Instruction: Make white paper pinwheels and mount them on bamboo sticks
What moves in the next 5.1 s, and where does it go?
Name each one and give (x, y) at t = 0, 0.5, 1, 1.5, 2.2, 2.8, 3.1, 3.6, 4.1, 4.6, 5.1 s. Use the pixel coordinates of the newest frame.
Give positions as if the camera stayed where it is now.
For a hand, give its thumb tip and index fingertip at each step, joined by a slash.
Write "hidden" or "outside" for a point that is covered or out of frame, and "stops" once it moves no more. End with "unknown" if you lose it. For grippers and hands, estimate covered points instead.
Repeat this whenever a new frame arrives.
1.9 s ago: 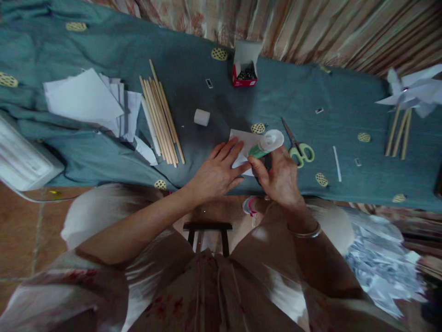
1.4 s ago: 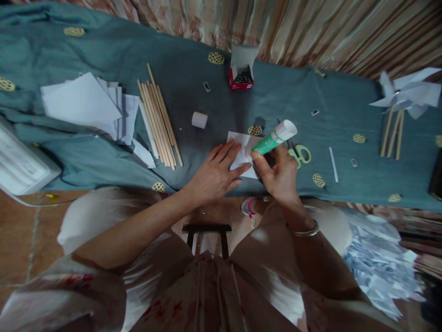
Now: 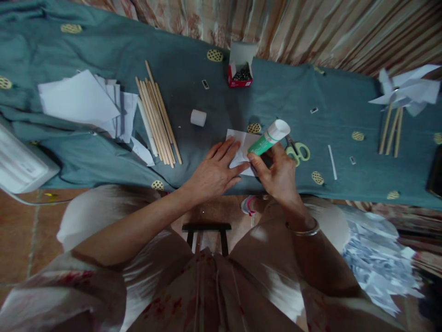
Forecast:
green and white glue stick: (267, 139) (262, 139) (257, 136) (258, 132) (266, 132) (270, 137) (268, 139) (274, 143) (290, 135) (274, 130) (264, 130)
white glue stick cap: (198, 118) (198, 118) (198, 118) (198, 118) (198, 118) (198, 118) (198, 118) (198, 118) (199, 116) (219, 128) (227, 132)
left hand: (238, 179)/(248, 165) (238, 179)/(249, 165) (238, 179)/(245, 166) (237, 179)/(247, 166) (238, 179)/(249, 165) (238, 179)/(250, 165) (239, 179)/(250, 166) (239, 179)/(249, 166) (197, 128)/(205, 102) (221, 136)/(217, 124) (232, 142)/(226, 128)
right hand: (249, 155)/(255, 152) (245, 155)/(253, 152) (241, 152)/(246, 147) (241, 147)/(248, 141) (247, 147)/(255, 142) (252, 152)/(257, 147) (250, 154)/(256, 150) (254, 152)/(260, 155) (295, 128)/(280, 135) (281, 124)/(273, 131) (273, 127)/(266, 132)

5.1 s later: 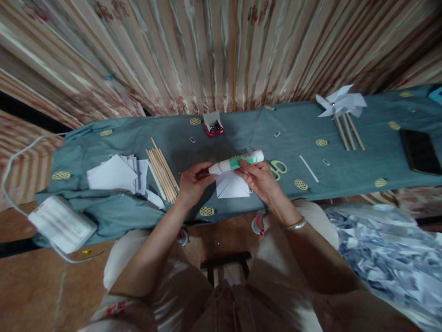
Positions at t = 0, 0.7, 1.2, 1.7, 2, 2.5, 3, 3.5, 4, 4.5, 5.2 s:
green and white glue stick: (241, 161) (238, 163) (223, 165) (201, 155) stops
white glue stick cap: (215, 170) (218, 171) (205, 173) (186, 164) stops
left hand: (219, 176)/(214, 166) (222, 177)/(215, 168) (218, 173)/(213, 166) (224, 184)/(219, 168) (239, 200)/(235, 194) (236, 199)/(235, 198) (236, 202)/(235, 201) stops
right hand: (240, 162)/(241, 164) (234, 164)/(235, 165) (227, 169)/(227, 170) (247, 178)/(241, 176) (250, 185)/(238, 183) (248, 198)/(242, 189) (240, 192)/(238, 193) (238, 190)/(237, 192) stops

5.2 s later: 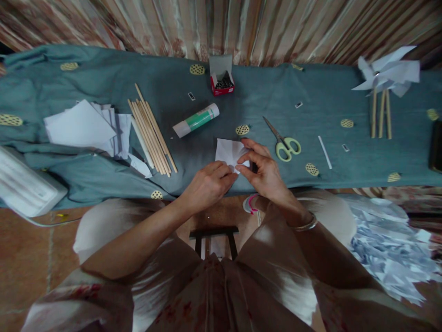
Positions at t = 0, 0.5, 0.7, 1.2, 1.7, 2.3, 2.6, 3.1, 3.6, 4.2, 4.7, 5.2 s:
white pinwheel paper square: (232, 157) (232, 157) (232, 157) (234, 157) (232, 156) (233, 162) (236, 164) (236, 167) (236, 168) (234, 167) stops
left hand: (233, 180)/(233, 180) (234, 180)/(234, 179) (235, 181)/(234, 180) (234, 180)/(233, 179) (214, 165)/(219, 164) (235, 187)/(234, 178) (234, 182)/(233, 180) (222, 181)/(223, 179) (224, 186)/(227, 182) (227, 190)/(235, 184) (228, 188)/(233, 184) (227, 187)/(233, 183)
right hand: (238, 166)/(238, 165) (238, 167)/(232, 165) (242, 170)/(230, 167) (247, 168)/(232, 159) (255, 161)/(242, 151) (257, 159)/(248, 154) (257, 161)/(248, 156) (246, 181)/(240, 180) (240, 180)/(239, 182) (240, 174)/(238, 179) (238, 172)/(238, 177) (239, 173)/(237, 176)

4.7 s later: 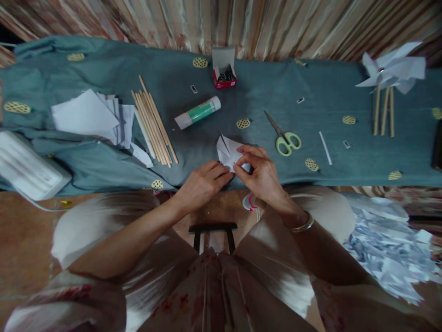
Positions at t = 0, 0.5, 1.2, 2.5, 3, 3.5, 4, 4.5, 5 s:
left hand: (226, 179)/(232, 176) (226, 178)/(232, 176) (226, 178)/(232, 177) (218, 166)/(221, 163) (228, 173)/(229, 169) (223, 178)/(225, 175) (222, 178)/(223, 176) (225, 184)/(231, 177) (226, 182)/(227, 179)
right hand: (237, 165)/(237, 169) (238, 165)/(237, 168) (237, 167)/(229, 166) (254, 160)/(241, 156) (247, 172)/(239, 159) (251, 171)/(241, 170) (239, 174)/(237, 175) (234, 167)/(233, 170) (232, 166)/(232, 170)

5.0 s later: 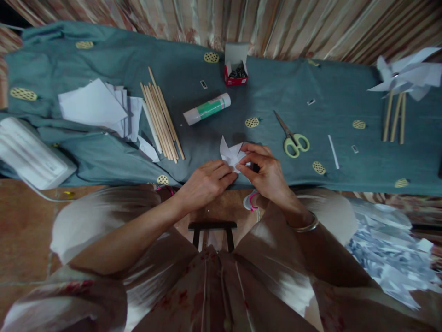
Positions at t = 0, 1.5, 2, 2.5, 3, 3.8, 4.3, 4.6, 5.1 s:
left hand: (232, 181)/(233, 178) (233, 180)/(234, 178) (231, 181)/(234, 178) (224, 169)/(229, 166) (233, 175)/(231, 169) (229, 178)/(229, 177) (230, 181)/(232, 178) (232, 184)/(238, 178) (233, 184)/(234, 181)
right hand: (239, 165)/(239, 168) (244, 170)/(231, 165) (242, 174)/(229, 164) (257, 153)/(251, 148) (253, 162)/(245, 163) (246, 173)/(243, 170) (242, 170)/(240, 172) stops

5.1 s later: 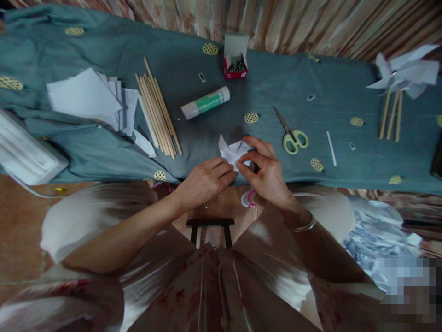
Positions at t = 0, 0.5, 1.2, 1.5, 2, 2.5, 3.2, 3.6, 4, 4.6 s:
white pinwheel paper square: (234, 155) (233, 155) (234, 155) (233, 155) (233, 156) (233, 156) (228, 148) (222, 145) (220, 138) (232, 138)
left hand: (231, 180)/(232, 178) (232, 179)/(233, 176) (232, 179)/(233, 178) (232, 179)/(232, 178) (231, 179)/(234, 177) (229, 176)/(231, 173) (230, 146)/(230, 145) (230, 151)/(224, 143) (226, 144)/(220, 137) (237, 141)/(231, 140)
right hand: (239, 163)/(237, 166) (238, 163)/(238, 163) (238, 164)/(237, 163) (238, 164)/(234, 161) (240, 171)/(229, 164) (233, 176)/(228, 162) (234, 163)/(224, 154) (227, 165)/(218, 149) (242, 148)/(257, 116) (234, 141)/(245, 119)

